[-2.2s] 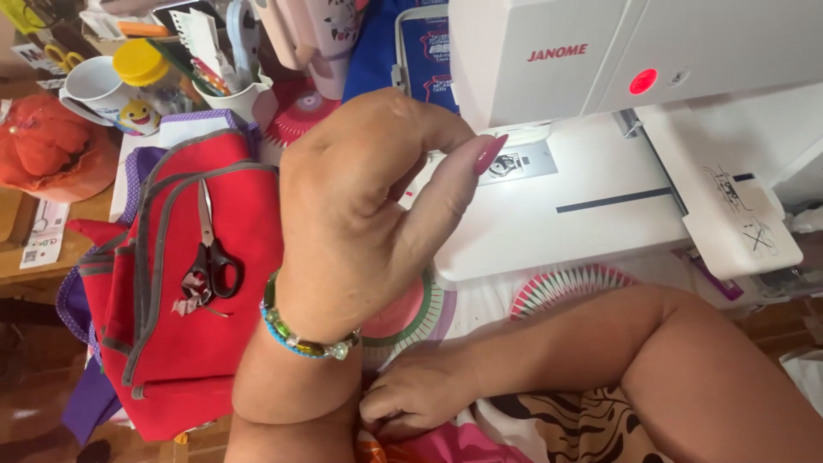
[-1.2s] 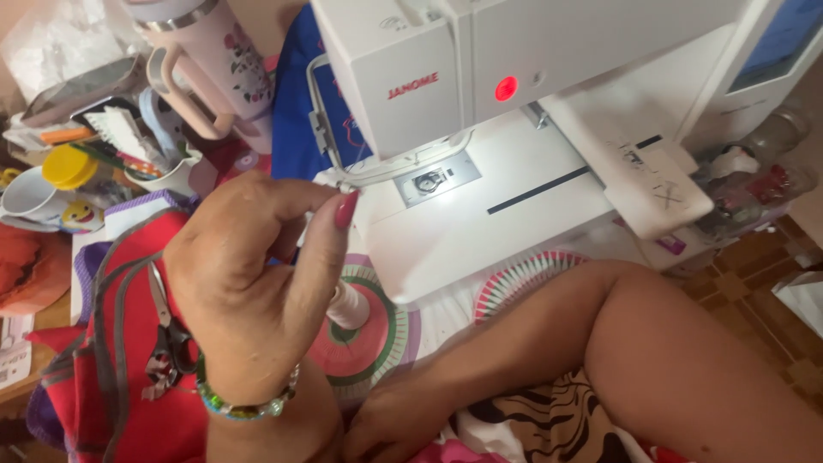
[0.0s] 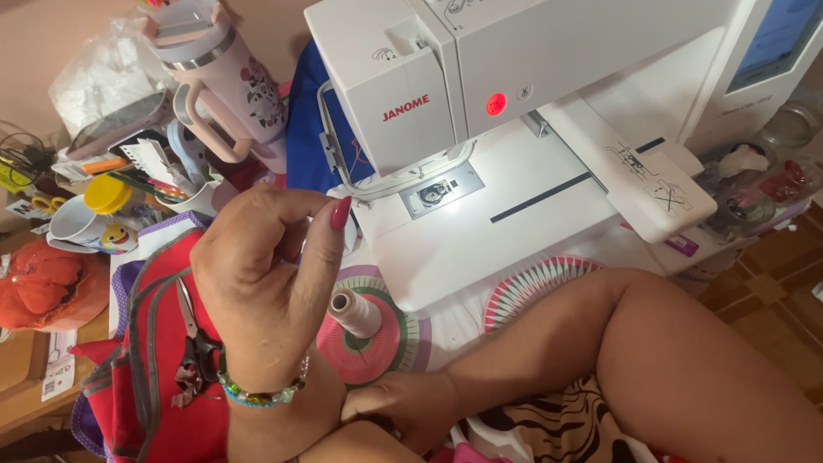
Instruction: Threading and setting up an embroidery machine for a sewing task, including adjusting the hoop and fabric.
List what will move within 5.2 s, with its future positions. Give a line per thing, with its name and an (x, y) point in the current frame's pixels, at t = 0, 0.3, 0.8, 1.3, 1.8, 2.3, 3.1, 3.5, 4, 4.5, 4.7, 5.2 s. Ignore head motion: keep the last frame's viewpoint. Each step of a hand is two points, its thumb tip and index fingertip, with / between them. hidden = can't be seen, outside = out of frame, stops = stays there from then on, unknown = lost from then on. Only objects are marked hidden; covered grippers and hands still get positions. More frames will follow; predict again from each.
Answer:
thin white thread: (347, 193) (350, 194) (353, 194) (352, 187) (351, 179) (351, 172) (367, 188) (358, 192) (358, 197) (371, 197) (368, 198) (356, 213)
left hand: (337, 201)/(334, 225) (341, 204)/(337, 226) (340, 202)/(340, 225) (328, 202)/(332, 223) (339, 187)/(340, 209) (342, 188)/(335, 213) (361, 197)/(353, 220) (350, 200)/(346, 225) (350, 204)/(344, 230) (362, 206)/(355, 232) (359, 206)/(356, 234) (346, 217)/(343, 240)
right hand: (383, 462)/(351, 432) outside/(342, 428) outside outside outside outside outside outside/(387, 450) outside (464, 156)/(522, 65) (473, 158)/(510, 72) (485, 166)/(495, 104)

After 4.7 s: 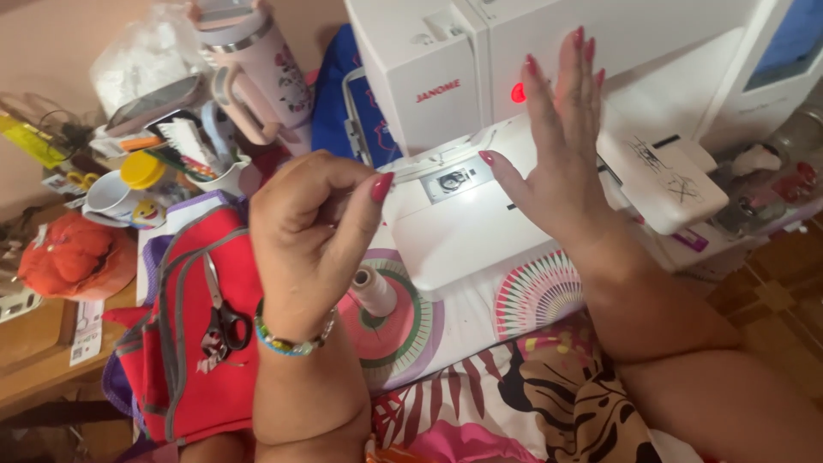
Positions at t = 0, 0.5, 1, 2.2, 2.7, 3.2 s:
thin white thread: (390, 168) (378, 183) (386, 188) (408, 189) (427, 196) hidden
left hand: (381, 175)/(377, 201) (368, 185)/(364, 207) (380, 191)/(374, 210) (403, 196)/(396, 215) (420, 201)/(410, 219) (409, 200)/(383, 171)
right hand: (485, 146)/(525, 62) (496, 154)/(509, 92) (495, 156)/(509, 94) unknown

